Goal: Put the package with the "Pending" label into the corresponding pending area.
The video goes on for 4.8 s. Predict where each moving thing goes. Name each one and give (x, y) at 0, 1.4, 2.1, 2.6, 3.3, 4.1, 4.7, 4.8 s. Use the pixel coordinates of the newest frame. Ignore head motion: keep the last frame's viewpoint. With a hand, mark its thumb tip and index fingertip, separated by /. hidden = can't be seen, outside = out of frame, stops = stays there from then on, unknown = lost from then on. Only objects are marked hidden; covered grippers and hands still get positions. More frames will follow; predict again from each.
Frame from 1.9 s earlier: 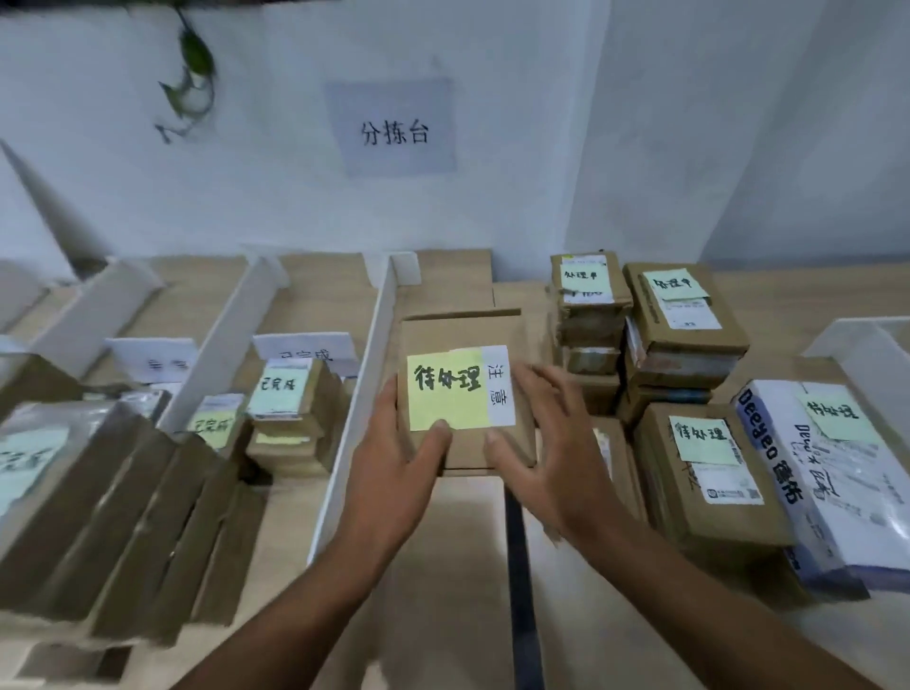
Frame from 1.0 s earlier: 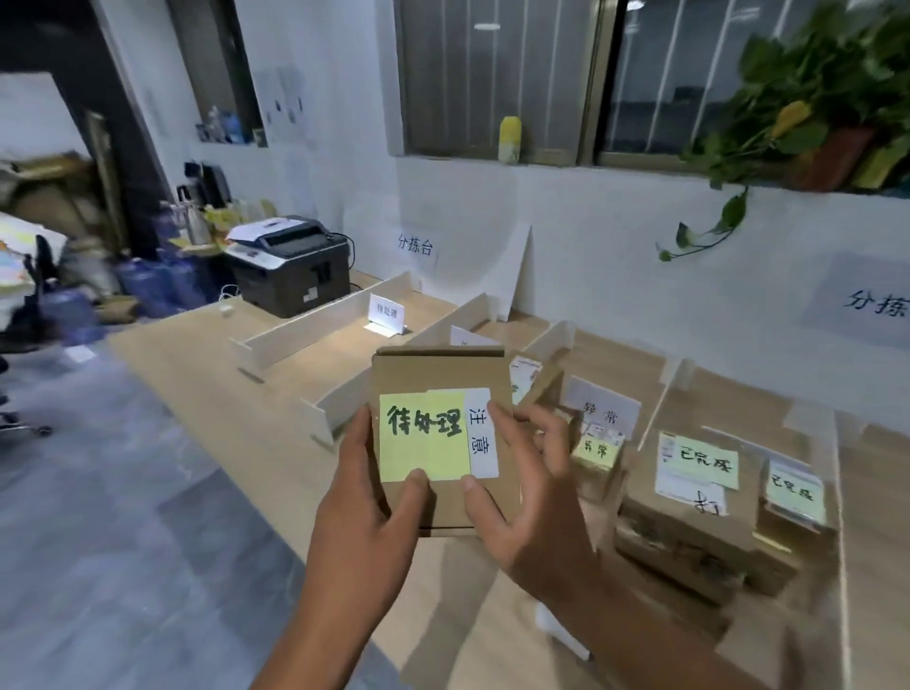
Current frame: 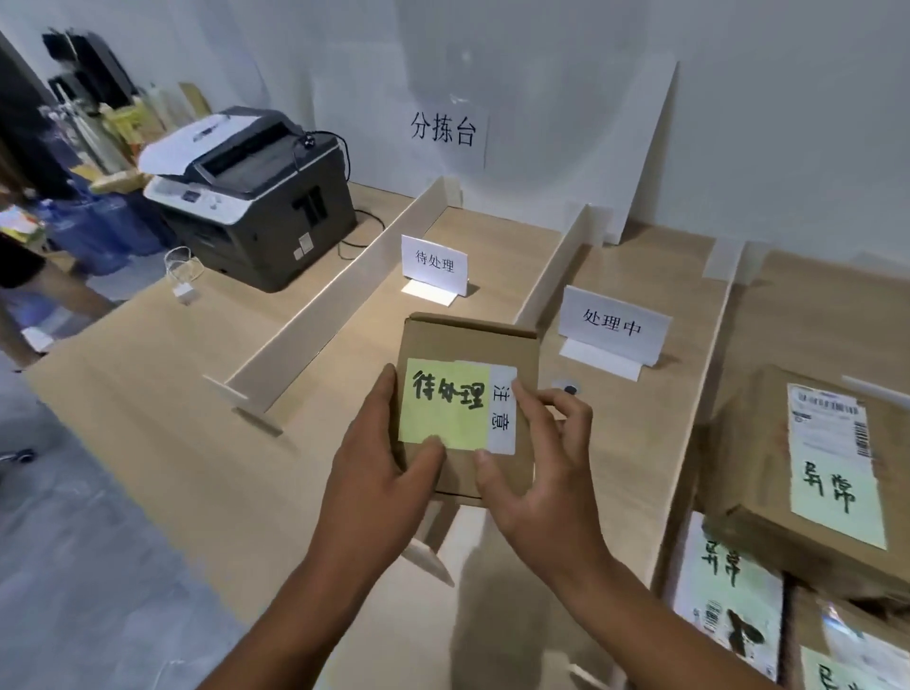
flat cardboard box with yellow-green note: (464, 407) (376, 317) stops
left hand: (434, 443)/(406, 362) (400, 307)/(405, 273) unknown
right hand: (483, 450)/(515, 386) (409, 303)/(449, 284) unknown

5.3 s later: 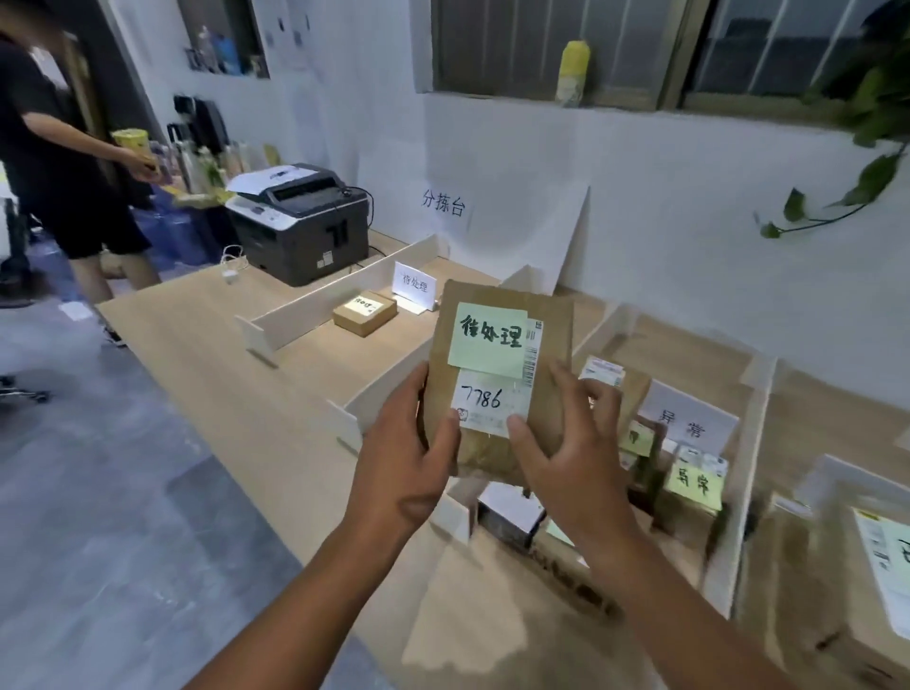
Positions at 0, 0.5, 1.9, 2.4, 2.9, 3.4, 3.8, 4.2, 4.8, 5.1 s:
cardboard box with green note and 7786 label: (496, 373) (369, 323) (365, 303) stops
left hand: (457, 406)/(446, 361) (325, 315)/(323, 290) (348, 284)/(354, 274) (461, 288)/(481, 274) outside unknown
right hand: (515, 418)/(549, 363) (359, 330)/(385, 302) (370, 276)/(390, 268) (481, 328)/(527, 320) outside unknown

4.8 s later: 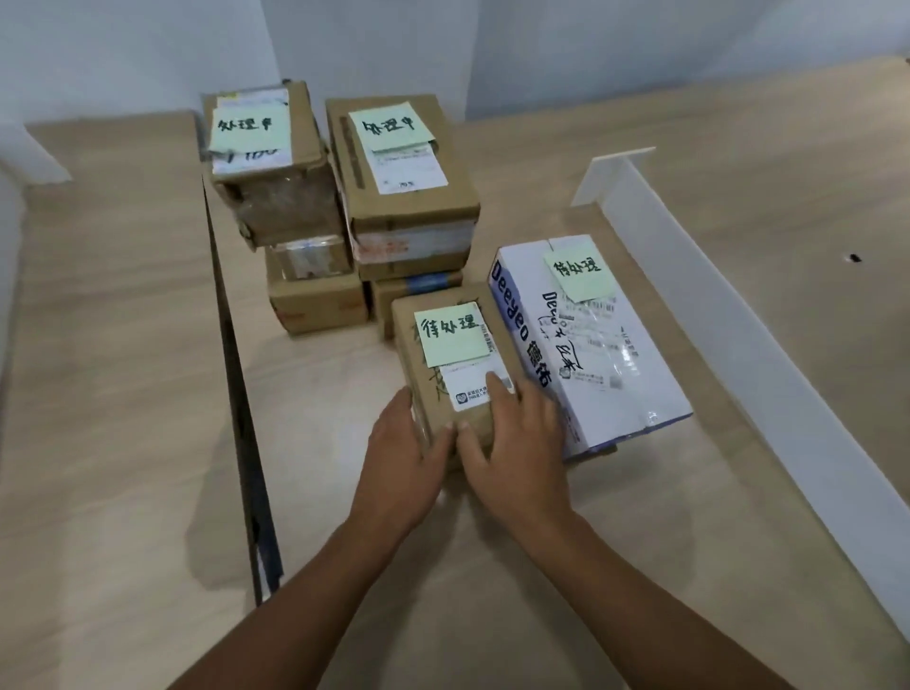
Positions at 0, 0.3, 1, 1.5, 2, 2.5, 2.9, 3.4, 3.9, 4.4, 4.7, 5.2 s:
thick cardboard box with green pending note: (458, 363) (441, 392) outside hidden hidden hidden hidden outside outside stops
left hand: (451, 416)/(434, 376) (428, 449)/(423, 411) unknown
right hand: (465, 420)/(495, 371) (455, 448)/(489, 390) outside unknown

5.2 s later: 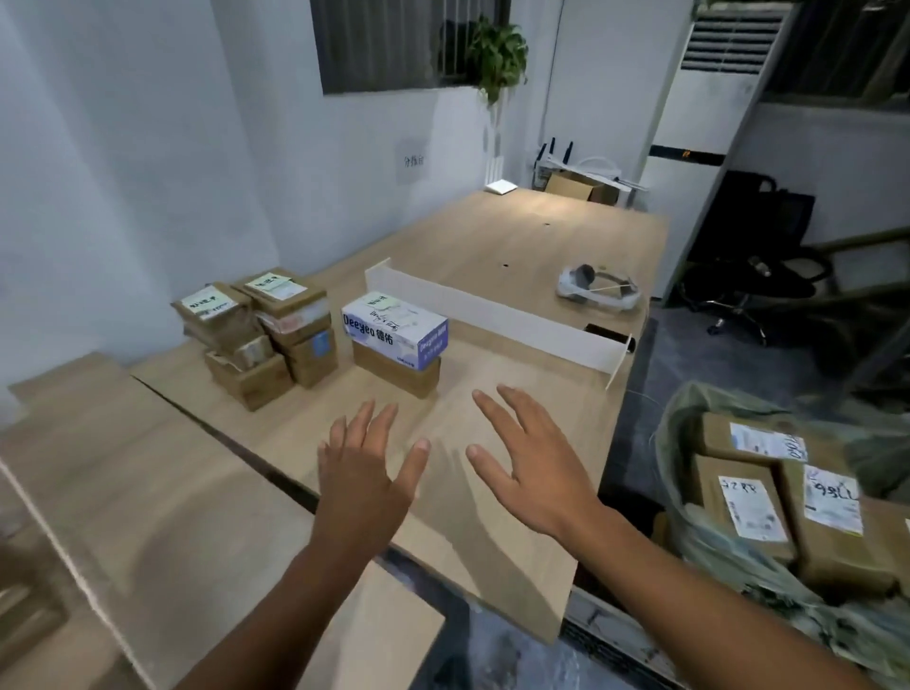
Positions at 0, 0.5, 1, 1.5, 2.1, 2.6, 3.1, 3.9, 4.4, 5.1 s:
white and blue Deeyeo box: (395, 329) (395, 329) (393, 321) (406, 316) (227, 447) hidden hidden hidden hidden hidden
left hand: (420, 437)/(393, 403) (439, 342)/(402, 333) (414, 328)/(396, 322) (414, 324)/(397, 327) (265, 524)/(175, 500) unknown
right hand: (474, 443)/(482, 388) (484, 328)/(479, 307) (418, 318)/(418, 302) (422, 318)/(428, 293) (303, 483)/(270, 390) unknown

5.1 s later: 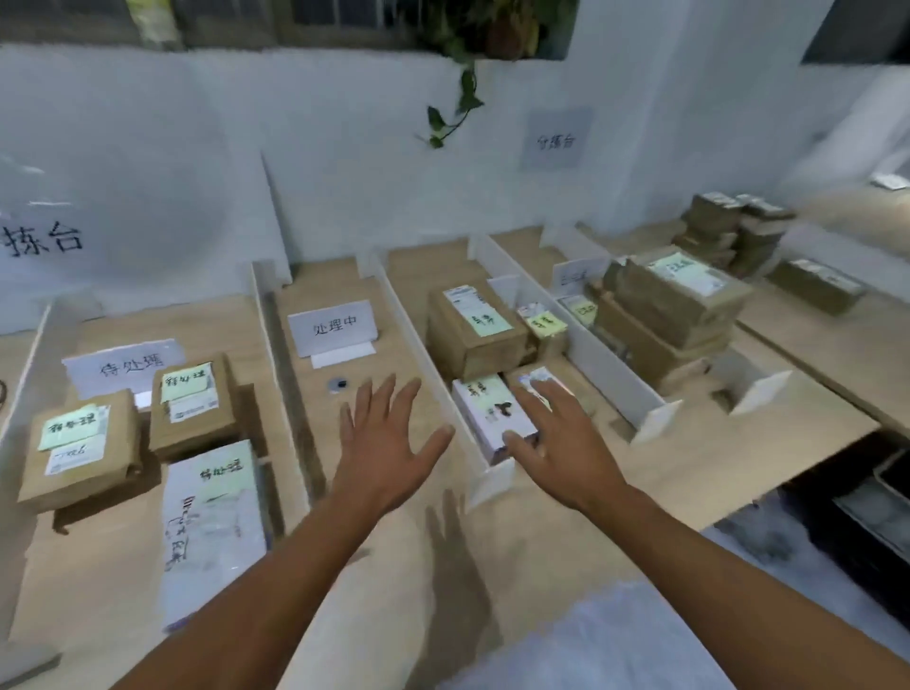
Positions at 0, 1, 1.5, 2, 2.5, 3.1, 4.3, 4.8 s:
narrow cardboard box with green note: (816, 283) (816, 283) (816, 283) (816, 283) (820, 280) (903, 249) (849, 354) (441, 477)
left hand: (445, 422)/(415, 377) outside outside (895, 281)/(858, 276) (850, 280)/(827, 278) outside/(892, 250) (883, 400)/(859, 374) (466, 521)/(408, 503)
right hand: (507, 433)/(516, 387) outside outside outside (848, 284)/(839, 275) outside (854, 401)/(831, 336) (474, 514)/(441, 448)

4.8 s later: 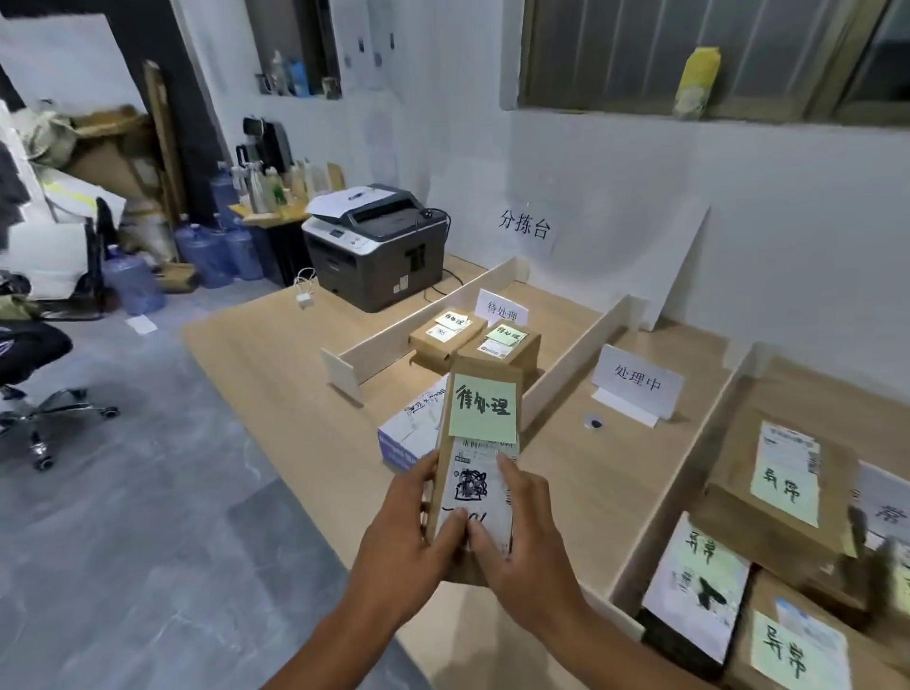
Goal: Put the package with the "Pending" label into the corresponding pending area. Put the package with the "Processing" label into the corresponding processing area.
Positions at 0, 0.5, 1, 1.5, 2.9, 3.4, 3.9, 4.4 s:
narrow cardboard box with green note: (476, 465) (433, 363) (431, 367) (426, 369) hidden hidden hidden hidden
left hand: (461, 514)/(445, 453) (414, 385)/(418, 357) (422, 386)/(431, 370) (535, 393)/(542, 388) unknown
right hand: (472, 520)/(502, 453) (416, 390)/(453, 365) (417, 387)/(456, 380) (553, 455)/(612, 435) unknown

